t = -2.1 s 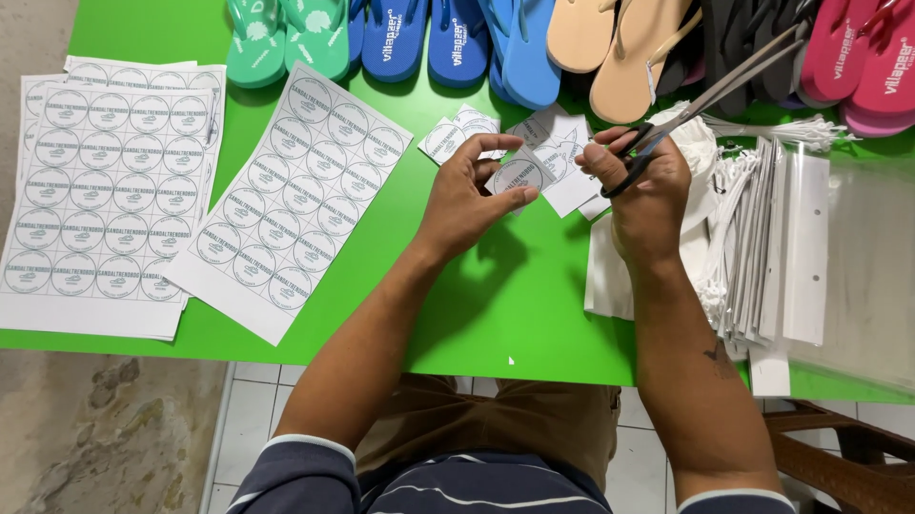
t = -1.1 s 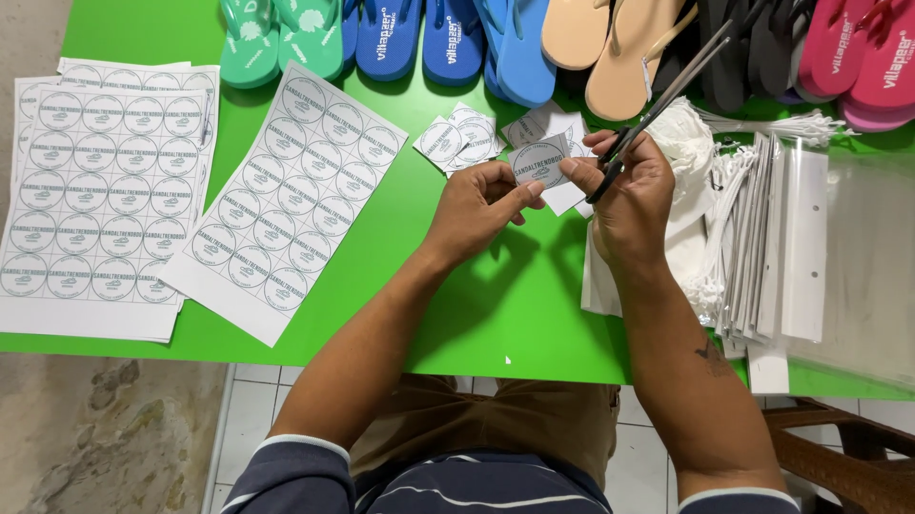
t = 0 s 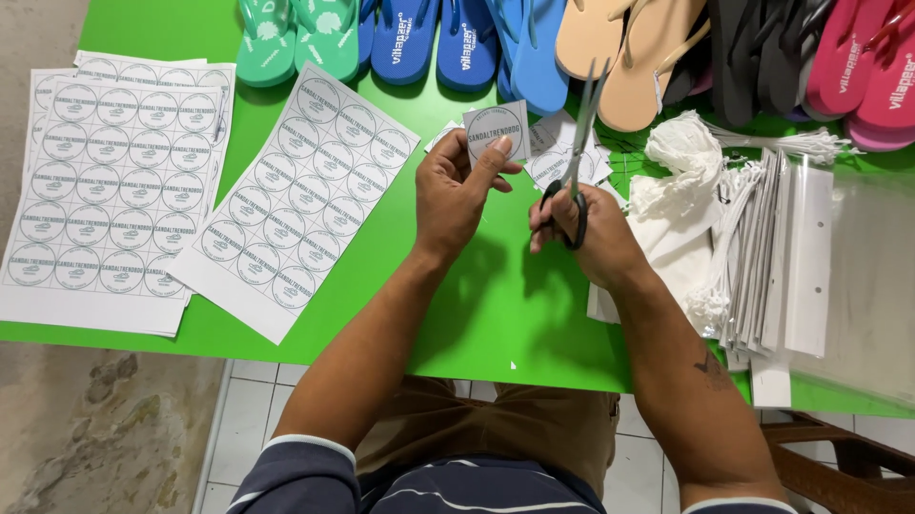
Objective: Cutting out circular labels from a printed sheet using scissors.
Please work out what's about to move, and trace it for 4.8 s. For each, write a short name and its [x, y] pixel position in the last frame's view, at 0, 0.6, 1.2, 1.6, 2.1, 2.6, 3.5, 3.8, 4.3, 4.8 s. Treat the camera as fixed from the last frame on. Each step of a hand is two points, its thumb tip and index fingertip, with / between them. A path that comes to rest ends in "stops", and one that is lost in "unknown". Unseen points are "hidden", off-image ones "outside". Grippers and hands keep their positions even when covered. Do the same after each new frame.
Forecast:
black-handled scissors: [576, 161] [530, 196] [531, 195] [531, 193] [529, 190] [528, 187] [521, 188] [518, 188] [520, 188] [535, 182]
left hand: [508, 140]/[505, 146] [500, 133]/[495, 148] [507, 136]/[501, 151] [508, 137]/[502, 151] [507, 136]/[501, 149] [506, 134]/[500, 149] [498, 125]/[495, 143] [494, 125]/[491, 144] [495, 128]/[492, 145] [500, 130]/[497, 146]
right hand: [558, 188]/[544, 213] [517, 234]/[517, 258] [514, 229]/[517, 258] [516, 227]/[519, 257] [513, 227]/[520, 257] [513, 226]/[522, 257] [502, 232]/[523, 265] [499, 232]/[521, 265] [499, 232]/[522, 265] [510, 214]/[529, 248]

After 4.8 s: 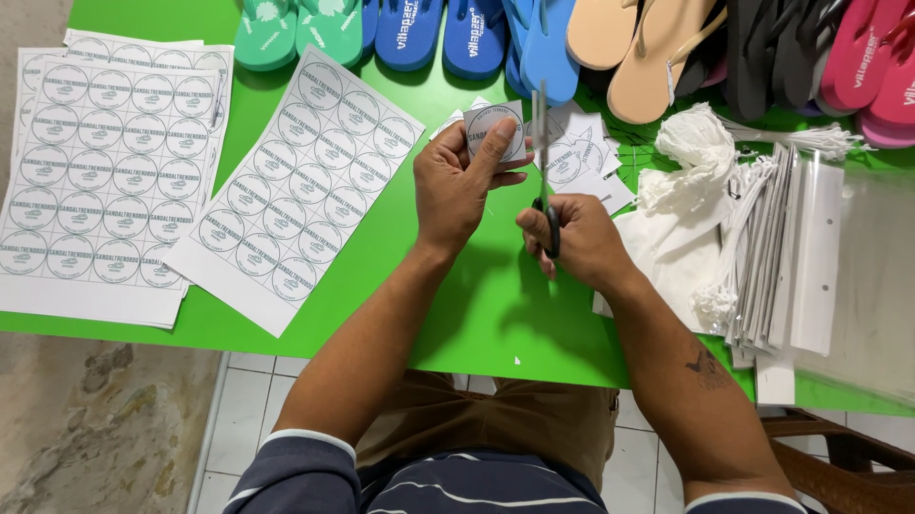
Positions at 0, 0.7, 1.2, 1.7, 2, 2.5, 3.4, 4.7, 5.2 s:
black-handled scissors: [545, 174] [669, 156] [661, 161] [657, 156] [569, 173] [544, 194] [543, 188] [532, 184] [531, 184]
small paper label with round logo: [495, 133] [545, 179] [538, 156] [534, 140] [506, 120] [505, 121] [507, 122] [493, 130] [490, 131]
left hand: [511, 119]/[507, 136] [564, 180]/[552, 186] [556, 160]/[544, 170] [544, 149]/[536, 160] [521, 126]/[512, 141] [519, 130]/[506, 145] [519, 133]/[505, 146] [511, 115]/[502, 131] [506, 118]/[499, 131]
right hand: [518, 207]/[536, 242] [577, 166]/[617, 150] [560, 175]/[602, 156] [574, 169]/[584, 165] [540, 210]/[528, 217] [522, 232]/[536, 254] [521, 225]/[534, 255] [510, 233]/[530, 261] [509, 232]/[531, 262]

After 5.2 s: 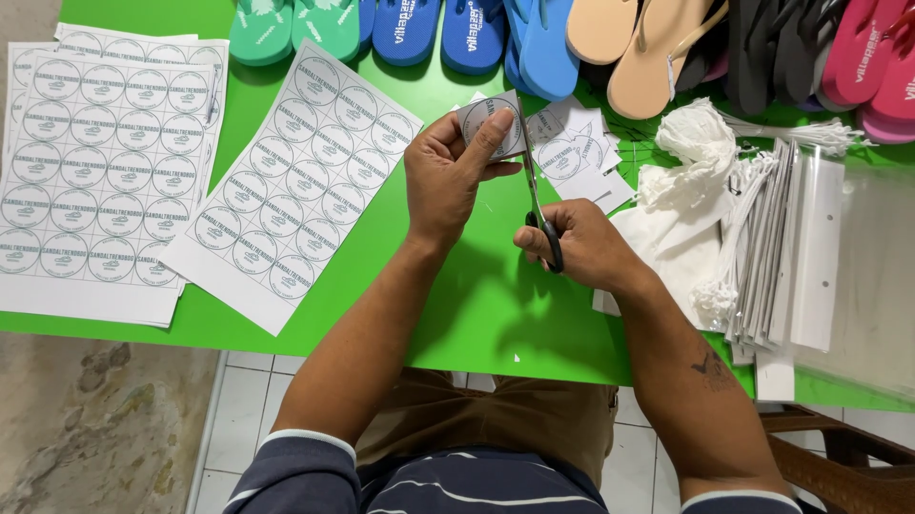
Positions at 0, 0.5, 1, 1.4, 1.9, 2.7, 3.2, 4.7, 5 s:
black-handled scissors: [532, 180] [533, 180] [536, 177] [587, 159] [673, 156] [556, 178] [543, 185] [543, 177] [609, 146]
small paper label with round logo: [490, 126] [496, 129] [499, 133] [501, 135] [543, 183] [508, 133] stops
left hand: [507, 112]/[500, 127] [510, 117]/[503, 130] [515, 121]/[507, 131] [523, 120]/[513, 135] [564, 181]/[549, 185] [526, 131]/[517, 136] stops
right hand: [509, 229]/[531, 258] [510, 227]/[531, 257] [513, 226]/[534, 256] [550, 181]/[549, 217] [573, 165]/[618, 145] [535, 210]/[526, 232] [523, 225]/[534, 250] [523, 214]/[541, 250] [583, 161]/[561, 209]

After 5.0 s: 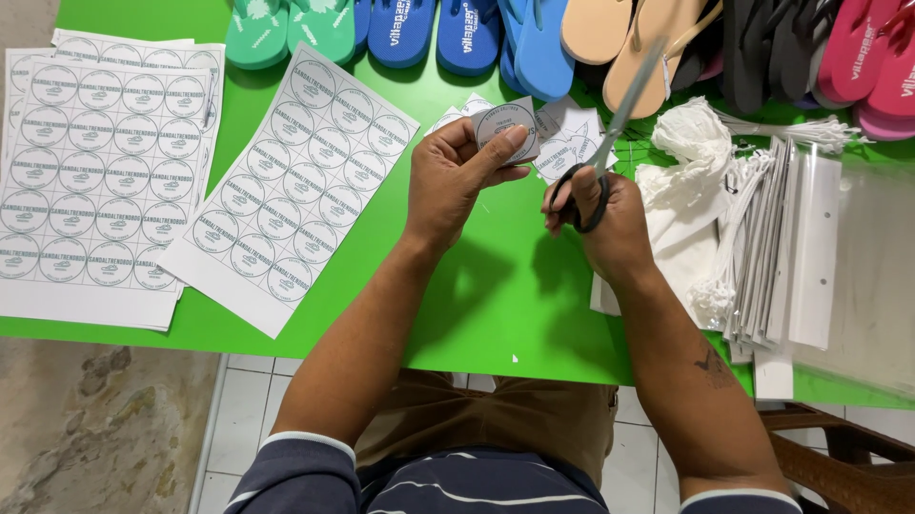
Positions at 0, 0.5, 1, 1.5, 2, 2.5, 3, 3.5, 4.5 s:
black-handled scissors: [605, 147] [648, 141] [686, 137] [686, 127] [691, 138] [661, 144] [635, 148] [624, 149] [628, 145]
small paper label with round logo: [505, 133] [470, 114] [484, 122] [474, 122] [456, 130] stops
left hand: [522, 130]/[512, 135] [485, 123]/[454, 96] [517, 169]/[504, 135] [537, 177]/[515, 140] [541, 200]/[508, 221] [529, 193]/[505, 215] [526, 190]/[505, 212] [532, 187]/[510, 210] [289, 114]/[252, 88]
right hand: [578, 162]/[557, 210] [622, 149]/[584, 189] [661, 133]/[609, 168] [646, 129]/[605, 165] [654, 130]/[612, 165] [622, 130]/[594, 162] [578, 142]/[588, 163] [566, 147]/[584, 169] [560, 151]/[572, 166]

